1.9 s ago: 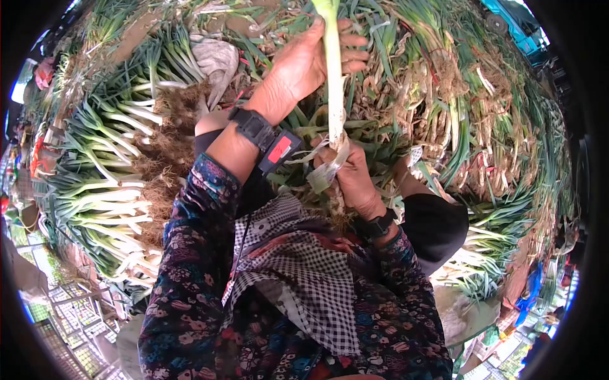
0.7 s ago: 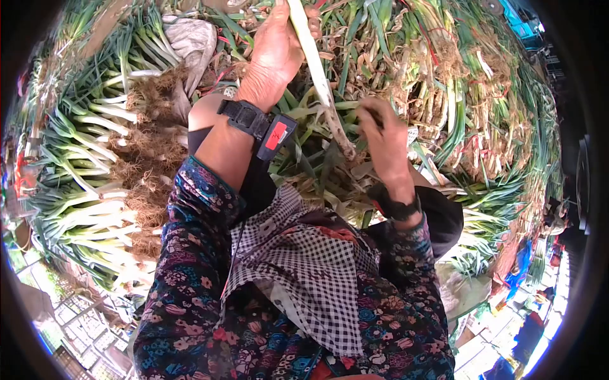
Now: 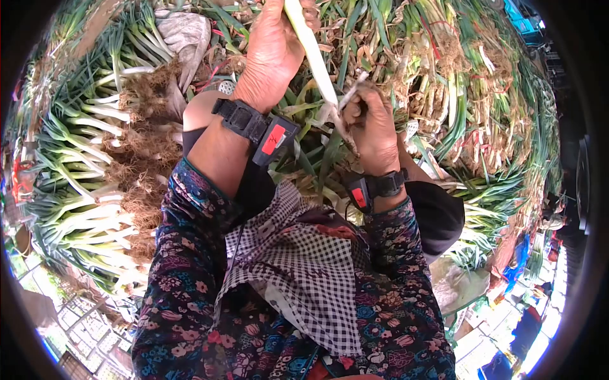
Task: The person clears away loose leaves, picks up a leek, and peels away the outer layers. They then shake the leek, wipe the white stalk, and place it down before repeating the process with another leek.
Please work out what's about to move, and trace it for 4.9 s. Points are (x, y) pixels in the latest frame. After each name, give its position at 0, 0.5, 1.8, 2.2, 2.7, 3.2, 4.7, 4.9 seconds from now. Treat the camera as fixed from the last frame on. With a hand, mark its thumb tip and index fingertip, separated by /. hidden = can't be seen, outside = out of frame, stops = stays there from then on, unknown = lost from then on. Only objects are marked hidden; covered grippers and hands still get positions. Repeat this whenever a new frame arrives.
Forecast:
slender leek: (301, 27) (292, 33) (299, 40) (297, 42) (273, 40) (269, 10) (533, 216) (522, 234)
left hand: outside outside outside outside/(289, 2) outside outside (447, 207)/(451, 191) (436, 187)/(434, 179)
right hand: (364, 88)/(359, 90) (375, 143)/(379, 132) (327, 105)/(338, 90) (328, 112)/(335, 105) (365, 174)/(366, 166) (318, 167)/(320, 156) (491, 210)/(491, 203) (500, 243)/(498, 230)

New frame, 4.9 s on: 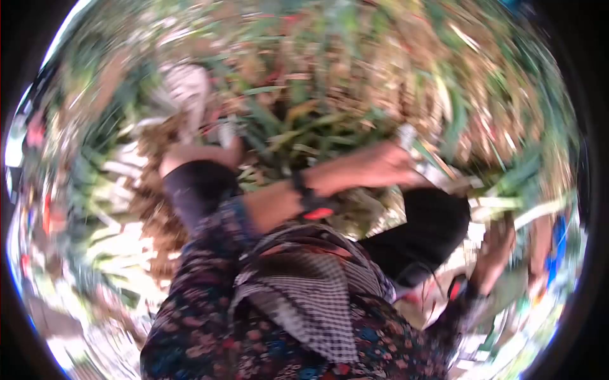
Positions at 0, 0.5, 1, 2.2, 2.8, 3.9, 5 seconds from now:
slender leek: (538, 211) (368, 112) hidden hidden hidden hidden hidden
thick leek: hidden hidden hidden (389, 25) (357, 135) (352, 68) (312, 81)
left hand: (409, 181)/(410, 173) (373, 80)/(373, 78) (101, 117)/(98, 115) (167, 225)/(165, 212) (302, 101)/(301, 97) (354, 222)/(360, 209) (300, 62)/(297, 57)
right hand: (512, 228)/(509, 215) (368, 198)/(353, 192) (319, 160)/(317, 160) (378, 54)/(389, 59) (365, 210)/(371, 205) (355, 158)/(357, 136) (337, 179)/(347, 162)

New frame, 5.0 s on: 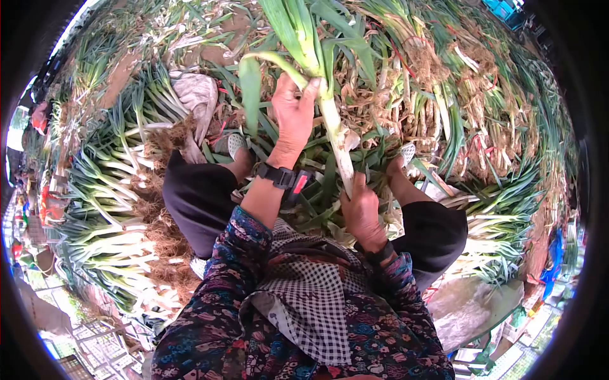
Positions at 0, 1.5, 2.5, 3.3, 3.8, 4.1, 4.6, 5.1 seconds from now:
thick leek: (325, 100) (326, 93) (292, 78) (292, 81) (295, 84) (313, 80) (271, 85) (251, 82)
left hand: (317, 81)/(314, 77) (312, 99)/(336, 109) (277, 71)/(318, 69) (330, 176)/(332, 168) (281, 101)/(274, 96) (290, 152)/(294, 147) (257, 56)/(275, 61) (255, 57)/(257, 65)
right hand: (343, 192)/(353, 177) (325, 212)/(329, 199) (331, 234)/(318, 221) (335, 225)/(327, 202) (328, 221)/(328, 200) (343, 221)/(336, 194) (292, 173)/(304, 142) (291, 106)/(285, 107)

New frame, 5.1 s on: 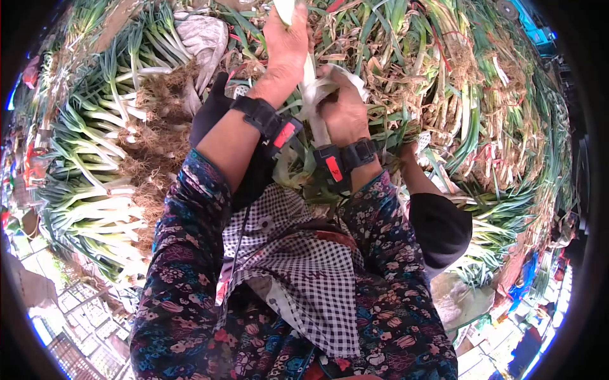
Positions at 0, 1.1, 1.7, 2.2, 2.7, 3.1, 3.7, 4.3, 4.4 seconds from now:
thick leek: (293, 33) (304, 51) (310, 56) (310, 67) (292, 72) (276, 63) (278, 73) (259, 35) (242, 27)
wad of pale leek peel: hidden (382, 129) (357, 95) (344, 133) (372, 122) (373, 205) (286, 170) stops
left hand: (308, 5)/(306, 15) (303, 3)/(308, 4) (307, 7)/(313, 8) (284, 5)/(331, 13) outside/(272, 3) (205, 2)/(237, 5) (248, 16)/(253, 21) (269, 24)/(273, 31) (248, 27)/(255, 30)
right hand: (335, 73)/(328, 72) (355, 132)/(362, 115) (325, 92)/(326, 84) (344, 117)/(329, 118) (371, 139)/(371, 155) (372, 223)/(377, 208) (326, 148)/(336, 140) (337, 163)/(343, 151) (317, 161)/(327, 151)

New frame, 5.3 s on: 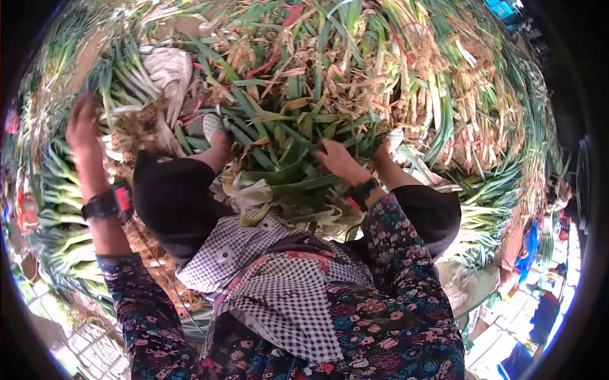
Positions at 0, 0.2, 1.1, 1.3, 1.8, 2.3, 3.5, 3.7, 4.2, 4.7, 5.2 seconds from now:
leek with fanned leaves and long roots: hidden hidden (380, 105) (410, 136) (396, 136) (367, 112) (351, 114) (350, 101) (276, 92) (264, 92) (257, 94)
left hand: (87, 103)/(89, 94) (275, 57)/(284, 53) (319, 105)/(319, 111) (379, 120)/(374, 121) (388, 111)/(381, 87) (354, 101)/(346, 91) (360, 200)/(358, 199) (321, 182)/(317, 182) (253, 32)/(267, 30) (215, 47)/(238, 50) (195, 43)/(247, 40)
right hand: (317, 155)/(321, 152) (349, 98)/(353, 98) (360, 165)/(359, 168) (382, 221)/(385, 212) (375, 242)/(366, 234) (347, 207)/(347, 206) (352, 176)/(358, 167) (357, 169)/(363, 165) (348, 186)/(353, 174) (290, 91)/(294, 99) (274, 112)/(276, 107)

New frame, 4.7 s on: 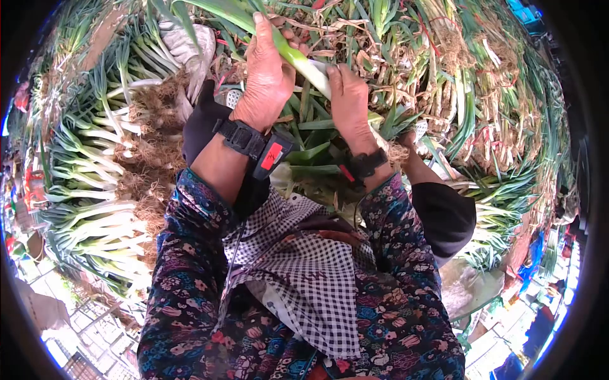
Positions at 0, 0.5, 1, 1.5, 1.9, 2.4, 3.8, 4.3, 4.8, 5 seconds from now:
leek with fanned leaves and long roots: (304, 66) (300, 66) (286, 68) (273, 72) (263, 79) (262, 85) (229, 90) (252, 96) (258, 94) (265, 76)
left hand: (258, 15)/(280, 22) (241, 7)/(294, 12) (212, 1)/(257, 9) outside/(245, 4) outside/(240, 2) (186, 5)/(232, 2) (125, 46)/(167, 38) (163, 20)/(187, 26) (193, 14)/(211, 14) (183, 17)/(206, 18)
right hand: (330, 69)/(333, 77) (315, 87)/(316, 82) (350, 129)/(348, 126) (332, 113)/(335, 97) (323, 120)/(326, 115) (308, 127)/(307, 121) (371, 180)/(370, 173) (331, 174)/(330, 164) (350, 213)/(359, 184) (401, 204)/(398, 200)

